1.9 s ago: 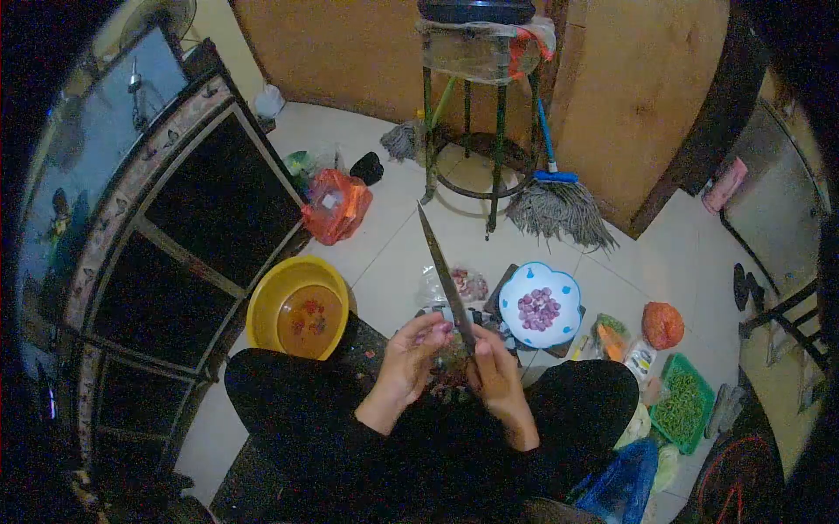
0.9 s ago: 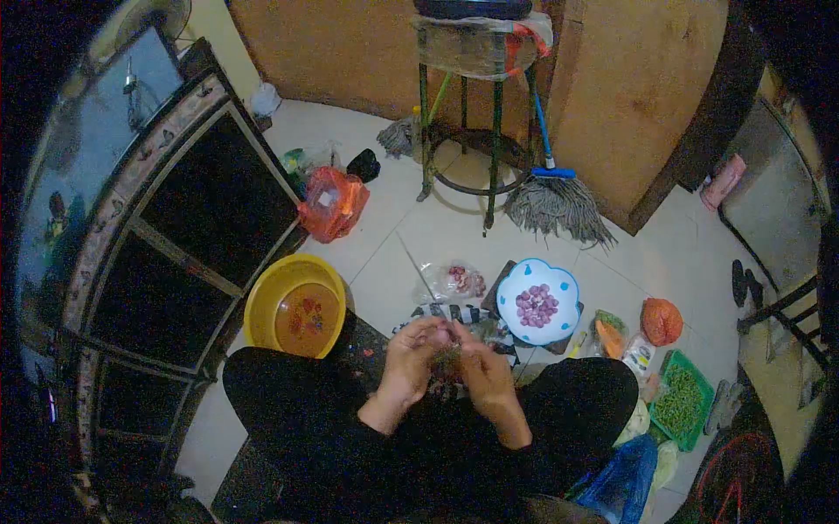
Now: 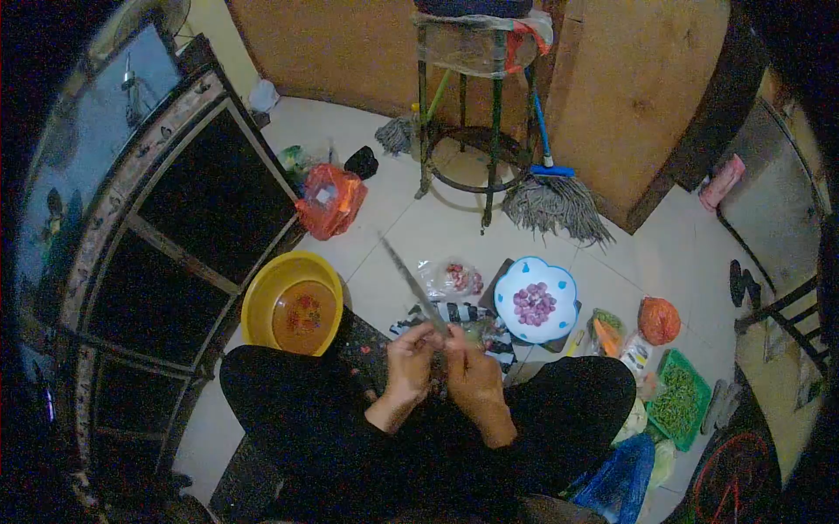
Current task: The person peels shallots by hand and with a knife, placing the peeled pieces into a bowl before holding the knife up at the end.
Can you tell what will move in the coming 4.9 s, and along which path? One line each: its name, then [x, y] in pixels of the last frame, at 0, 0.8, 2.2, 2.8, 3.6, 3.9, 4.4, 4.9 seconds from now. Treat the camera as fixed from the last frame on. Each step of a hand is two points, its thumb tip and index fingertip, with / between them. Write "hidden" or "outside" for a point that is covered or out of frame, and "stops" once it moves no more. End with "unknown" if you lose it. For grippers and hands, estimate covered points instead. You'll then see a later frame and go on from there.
large kitchen knife: [422, 297] [430, 297] [448, 296] [448, 295] [439, 297] [445, 295] [461, 294] [443, 295]
left hand: [437, 337]/[443, 327] [444, 336]/[445, 322] [444, 333]/[453, 323] [442, 333]/[449, 321] [437, 333]/[441, 322] [436, 333]/[442, 321] [431, 327]/[433, 313] [443, 334]/[449, 324]
right hand: [449, 344]/[451, 336] [461, 342]/[454, 334] [476, 337]/[458, 347] [474, 339]/[462, 339] [467, 340]/[452, 348] [472, 339]/[460, 333] [483, 336]/[473, 328] [468, 342]/[462, 337]

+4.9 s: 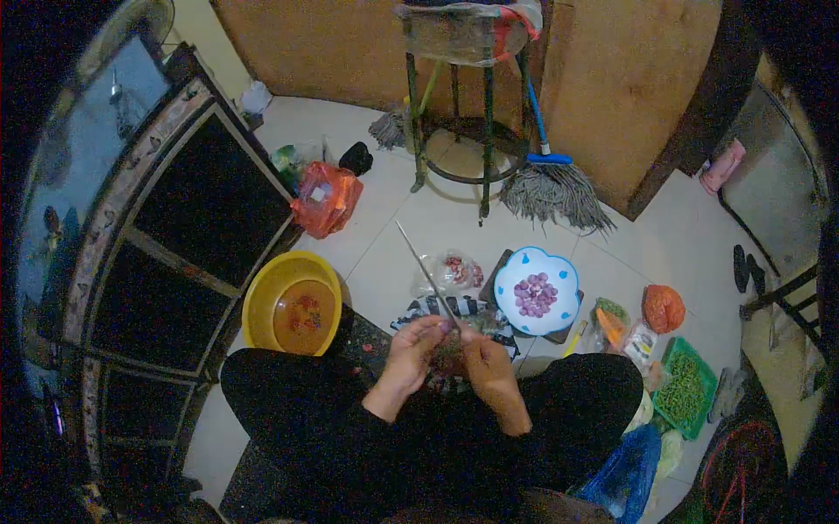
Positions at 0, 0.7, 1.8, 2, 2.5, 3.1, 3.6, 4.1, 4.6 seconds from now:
large kitchen knife: [438, 292] [498, 282] [442, 291] [446, 287] [459, 281] [450, 285] [437, 293] [466, 283] [444, 289]
left hand: [439, 331]/[445, 321] [492, 284]/[500, 283] [455, 327]/[457, 318] [452, 327]/[456, 322] [449, 323]/[454, 311] [446, 323]/[451, 314] [447, 331]/[451, 326] [453, 330]/[456, 316] [455, 332]/[457, 314]
right hand: [465, 339]/[459, 334] [518, 327]/[505, 343] [476, 340]/[467, 331] [473, 338]/[464, 354] [482, 330]/[465, 345] [476, 334]/[464, 327] [468, 340]/[458, 342] [488, 328]/[466, 352] [472, 335]/[457, 333]

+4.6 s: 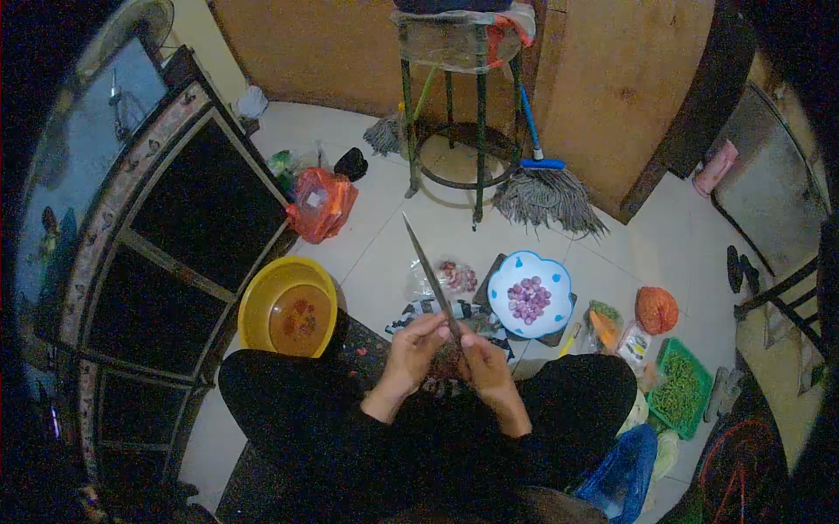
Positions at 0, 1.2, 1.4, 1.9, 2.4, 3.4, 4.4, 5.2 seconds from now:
large kitchen knife: [438, 291] [449, 289] [454, 284] [465, 285] [450, 293] [525, 283] [488, 286] [493, 285]
small purple shallot: [446, 329] [447, 329] [447, 322] [433, 313] [436, 312] hidden hidden hidden
left hand: [449, 333]/[451, 316] [442, 332]/[445, 320] [441, 328]/[444, 317] [426, 319]/[429, 305] [434, 317]/[436, 306] [498, 291]/[494, 284] [461, 271]/[459, 273] [438, 276]/[447, 279]
right hand: [466, 336]/[451, 335] [474, 332]/[460, 354] [478, 329]/[460, 350] [484, 327]/[467, 347] [474, 338]/[467, 338] [533, 312]/[512, 331] [497, 317]/[488, 333] [503, 316]/[486, 325]

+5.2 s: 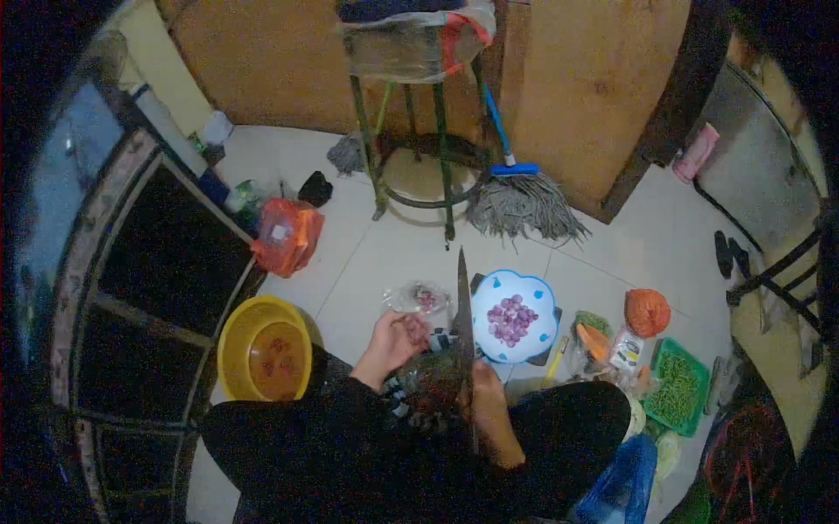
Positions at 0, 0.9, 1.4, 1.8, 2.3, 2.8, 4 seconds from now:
large kitchen knife: [465, 327] [385, 364] [388, 355] [422, 342] [428, 342] [393, 350] [419, 348]
small purple shallot: [414, 326] [411, 385] [407, 387] [409, 387] [390, 381] [404, 387] [414, 396]
left hand: [407, 317]/[417, 319] [411, 390]/[418, 374] [409, 396]/[407, 381] [405, 397]/[410, 376] [378, 381]/[397, 372] [390, 390]/[407, 378] [398, 400]/[415, 390]
right hand: [478, 362]/[462, 371] [432, 421]/[433, 383] [424, 415]/[419, 392] [447, 394]/[430, 422] [451, 393]/[442, 421] [429, 411]/[425, 386] [443, 396]/[435, 420]

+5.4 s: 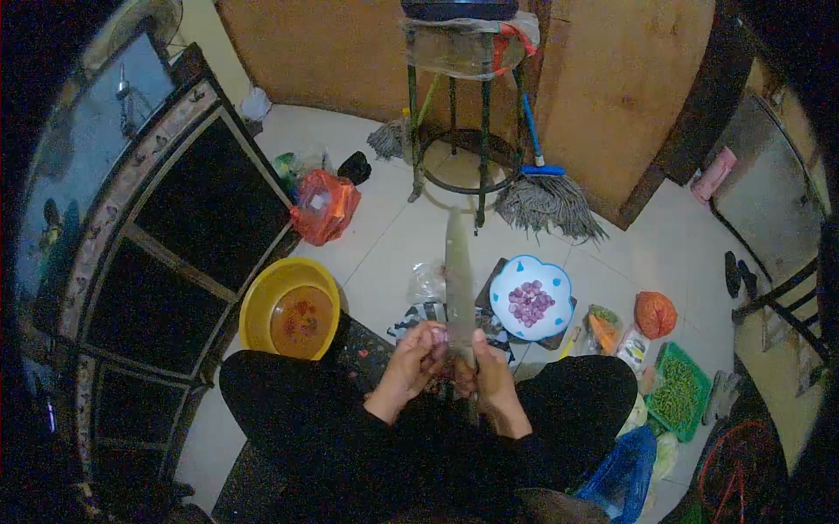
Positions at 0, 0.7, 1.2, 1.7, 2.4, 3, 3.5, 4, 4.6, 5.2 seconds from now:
large kitchen knife: [460, 292] [465, 287] [447, 290] [419, 301] [455, 288] [438, 294] [456, 290] [453, 293] [444, 293] [438, 298]
left hand: [430, 331]/[442, 327] [447, 341]/[446, 321] [433, 331]/[445, 317] [437, 334]/[450, 326] [436, 331]/[444, 322] [439, 334]/[441, 328] [440, 332]/[446, 326] [441, 336]/[444, 324] [436, 331]/[446, 320] [443, 338]/[445, 323]
right hand: [477, 332]/[464, 367] [479, 334]/[467, 366] [474, 343]/[466, 345] [450, 354]/[454, 334] [466, 338]/[452, 342] [465, 342]/[454, 357] [477, 336]/[459, 348] [474, 338]/[463, 330] [470, 340]/[460, 363] [466, 347]/[457, 338]

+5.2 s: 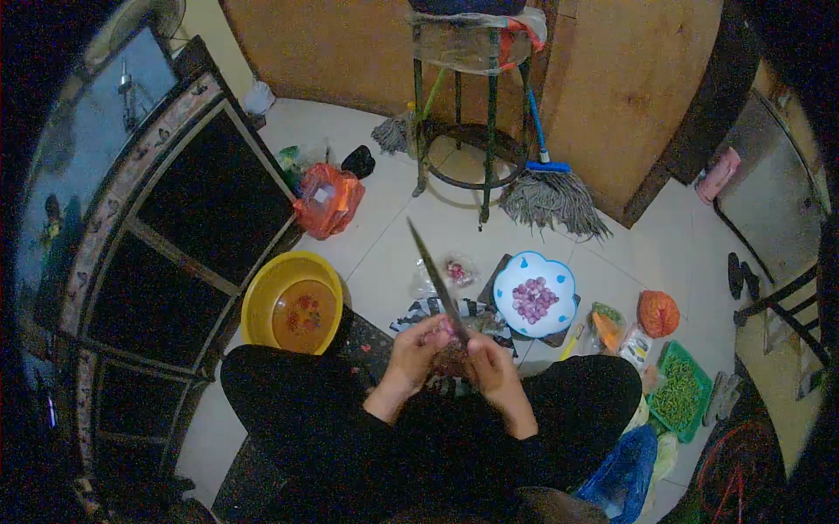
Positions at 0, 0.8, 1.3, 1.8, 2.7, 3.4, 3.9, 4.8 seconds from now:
large kitchen knife: [443, 293] [455, 291] [469, 285] [446, 289] [455, 285] [440, 294] [440, 290] [463, 289]
small purple shallot: [444, 329] [445, 332] [447, 332] [447, 322] [456, 331] [457, 330] [451, 329] [447, 307]
left hand: [448, 334]/[450, 319] [449, 338]/[448, 321] [445, 327]/[455, 320] [441, 325]/[449, 321] [453, 334]/[460, 327] [453, 334]/[456, 328] [450, 331]/[453, 327] [435, 307]/[446, 308]
right hand: [471, 344]/[462, 335] [478, 335]/[466, 357] [492, 327]/[475, 359] [476, 339]/[471, 334] [484, 331]/[474, 335] [473, 338]/[468, 337] [472, 338]/[462, 339] [484, 334]/[476, 338]

